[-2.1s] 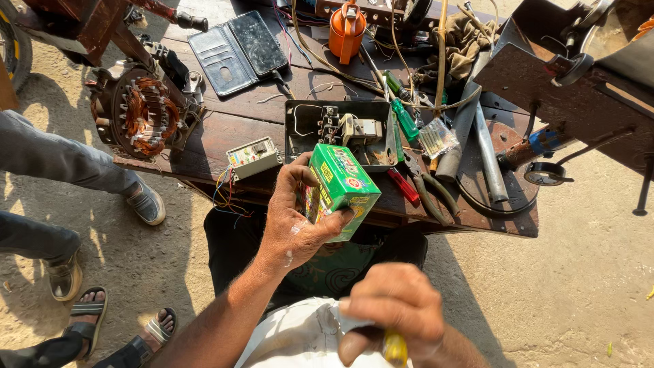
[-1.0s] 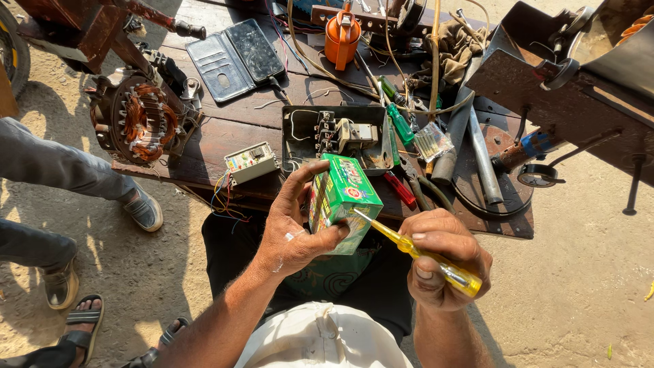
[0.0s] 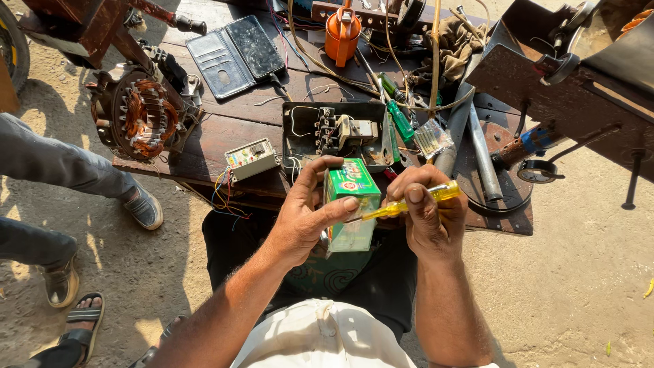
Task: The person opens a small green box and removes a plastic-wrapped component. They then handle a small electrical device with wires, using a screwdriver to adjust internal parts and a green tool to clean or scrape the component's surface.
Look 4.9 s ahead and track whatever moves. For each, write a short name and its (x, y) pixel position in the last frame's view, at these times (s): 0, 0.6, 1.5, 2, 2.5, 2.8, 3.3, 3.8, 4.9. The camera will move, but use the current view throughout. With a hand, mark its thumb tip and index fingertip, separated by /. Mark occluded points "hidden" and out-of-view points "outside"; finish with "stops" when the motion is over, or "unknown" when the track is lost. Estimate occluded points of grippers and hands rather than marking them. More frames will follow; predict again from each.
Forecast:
green overload relay cardboard box: (353, 201) (324, 181) (313, 184) (284, 180) (310, 196) (327, 200) (339, 234) (347, 235) (327, 203)
yellow tester screwdriver: (407, 204) (381, 211) (476, 214) (405, 213) (350, 249) (399, 233) (434, 211) (517, 232) (601, 291)
clear plastic wrapping film: (348, 212) (336, 216) (397, 210) (321, 215) (329, 233) (359, 215) (391, 208) (417, 223) (490, 239)
left hand: (351, 205)/(342, 163) (337, 199)/(303, 152) (262, 180)/(300, 160) (230, 181)/(268, 156) (310, 216)/(313, 172) (301, 220)/(317, 177) (312, 241)/(328, 192) (329, 254)/(335, 189) (323, 226)/(301, 169)
right hand: (416, 195)/(401, 191) (353, 208)/(356, 212) (452, 195)/(448, 200) (375, 239)/(379, 202) (331, 237)/(347, 233) (373, 207)/(379, 211) (420, 178)/(421, 196) (497, 193)/(499, 210) (570, 273)/(588, 286)

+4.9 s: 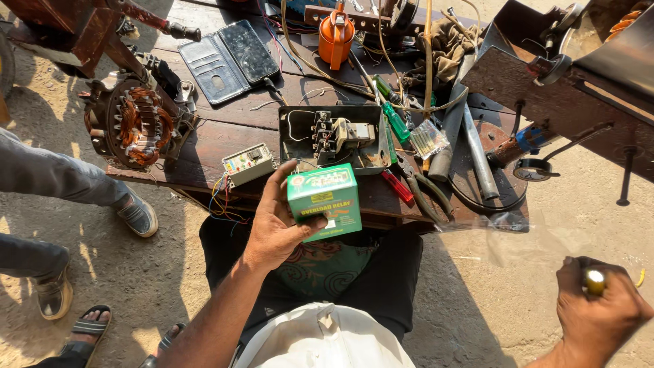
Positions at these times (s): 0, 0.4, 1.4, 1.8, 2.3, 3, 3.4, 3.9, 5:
green overload relay cardboard box: (325, 201) (333, 199) (339, 232) (317, 235) (325, 200) (329, 191) (332, 196) (330, 203) (340, 196)
yellow tester screwdriver: (594, 281) (546, 249) (398, 232) (377, 218) (387, 188) (378, 203) (385, 207) (387, 207) (400, 194)
left hand: (322, 224)/(298, 167) (333, 229)/(314, 178) (333, 255)/(334, 187) (319, 236)/(315, 200) (309, 223)/(286, 152) (286, 202)/(291, 162) (301, 213)/(302, 164) (309, 218)/(315, 150) (311, 163)/(329, 119)
right hand: (563, 264)/(581, 277) (526, 218)/(528, 213) (370, 230)/(363, 203) (349, 231)/(334, 198) (359, 193)/(346, 163) (349, 210)/(352, 161) (357, 215)/(357, 162) (357, 218)/(355, 168) (380, 198)/(367, 159)

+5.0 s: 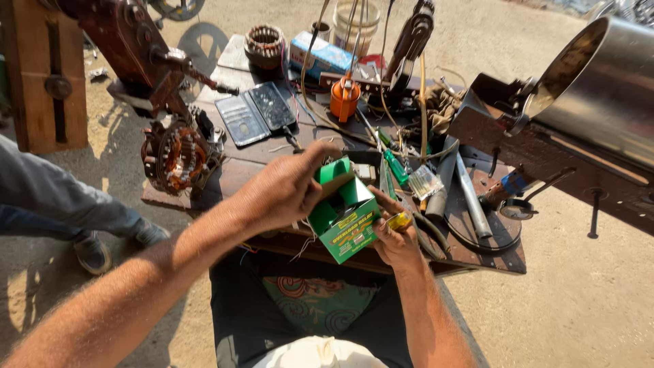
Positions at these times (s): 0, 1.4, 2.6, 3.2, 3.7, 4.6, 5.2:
green overload relay cardboard box: (344, 220) (358, 202) (366, 209) (391, 170) (372, 127) (369, 119) (369, 119)
yellow tester screwdriver: (400, 221) (406, 184) (409, 191) (447, 173) (418, 149) (345, 220) (362, 246)
component in green and red printed plastic pouch: hidden hidden (325, 193) (260, 187) (252, 204) (303, 229) (336, 252)
left hand: (319, 189)/(335, 152) (338, 227)/(345, 200) (304, 197)/(310, 198) (227, 193)/(234, 193) (215, 208)/(224, 207) (274, 233)/(285, 227) (267, 223)/(246, 199)
right hand: (381, 223)/(369, 189) (376, 180)/(376, 168) (388, 194)/(376, 176) (422, 167)/(425, 146) (378, 145)/(406, 114) (323, 223)/(313, 208) (348, 255)/(331, 232)

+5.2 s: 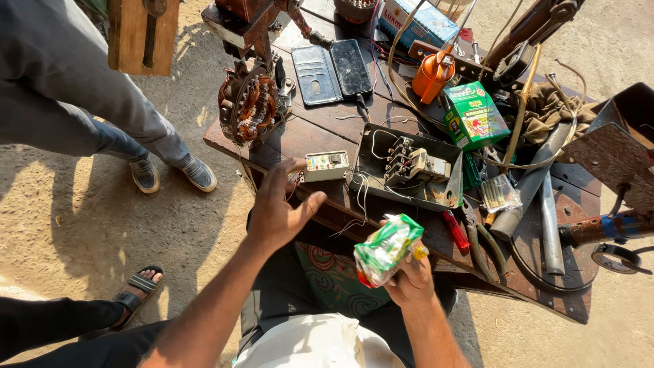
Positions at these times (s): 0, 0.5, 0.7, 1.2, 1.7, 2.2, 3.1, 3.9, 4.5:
yellow tester screwdriver: (419, 251) (430, 272) (431, 272) (434, 252) (418, 234) (414, 253) (404, 265) (440, 261) (465, 282)
component in green and red printed plastic pouch: (388, 249) (398, 268) (400, 267) (401, 244) (383, 219) (384, 215) (360, 226) (377, 243) (398, 246)
left hand: (325, 198)/(310, 167) (329, 189)/(314, 146) (327, 186)/(327, 152) (315, 175)/(332, 158) (312, 174)/(321, 138) (376, 257)/(331, 170) (384, 253)/(350, 188) (370, 247)/(372, 229) (333, 204)/(300, 158)
right hand: (405, 258)/(385, 225) (418, 276)/(400, 243) (419, 275)/(401, 244) (422, 254)/(401, 220) (401, 229)/(396, 205) (378, 238)/(416, 205) (364, 251)/(380, 243) (398, 247)/(413, 222) (425, 247)/(434, 239)

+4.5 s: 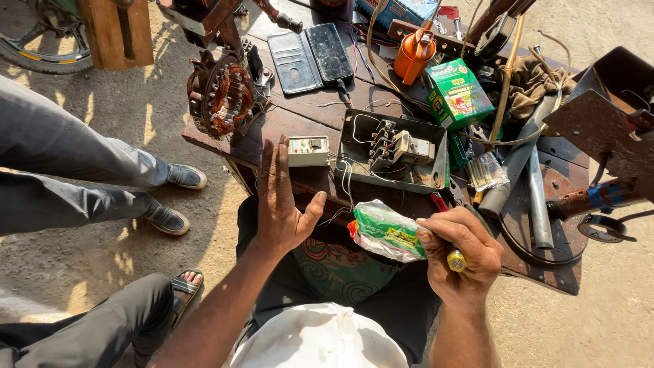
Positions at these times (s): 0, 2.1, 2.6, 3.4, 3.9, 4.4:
yellow tester screwdriver: (457, 262) hidden hidden (522, 295) (452, 220) (416, 228)
component in green and red printed plastic pouch: (388, 231) (484, 329) (468, 342) (440, 270) (389, 209) (388, 183)
left hand: (322, 194)/(283, 149) outside/(449, 350) (403, 356)/(433, 337) (444, 300)/(437, 239) (378, 207)/(388, 190) (366, 195)/(381, 183)

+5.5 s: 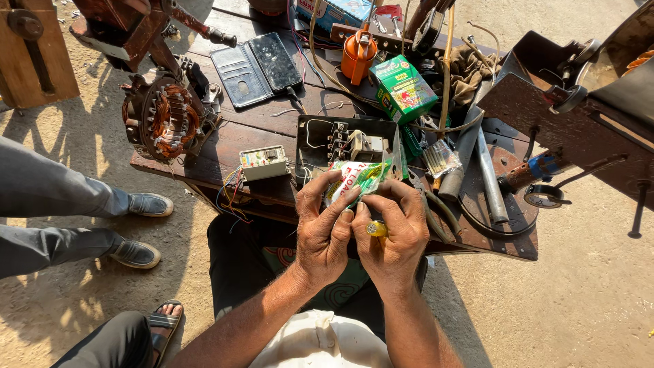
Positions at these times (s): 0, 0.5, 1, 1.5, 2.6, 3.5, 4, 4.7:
yellow tester screwdriver: (376, 229) (381, 231) (387, 213) (402, 213) (427, 144) (445, 139) (429, 135) (428, 142)
component in green and red printed plastic pouch: (358, 182) (380, 189) (367, 182) (377, 183) (388, 149) (391, 134) (388, 135) (393, 137)
left hand: (348, 213)/(360, 191) (355, 200)/(367, 192) (339, 193)/(354, 184) (363, 207)/(372, 194) (386, 135)/(378, 130) (386, 124)/(379, 102) (384, 129)/(389, 106) (398, 124)/(390, 115)
right hand: (360, 207)/(367, 198) (381, 204)/(389, 203) (355, 208)/(379, 199) (373, 195)/(384, 200) (400, 129)/(401, 137) (422, 126)/(413, 131) (406, 123)/(402, 128) (406, 131)/(403, 129)

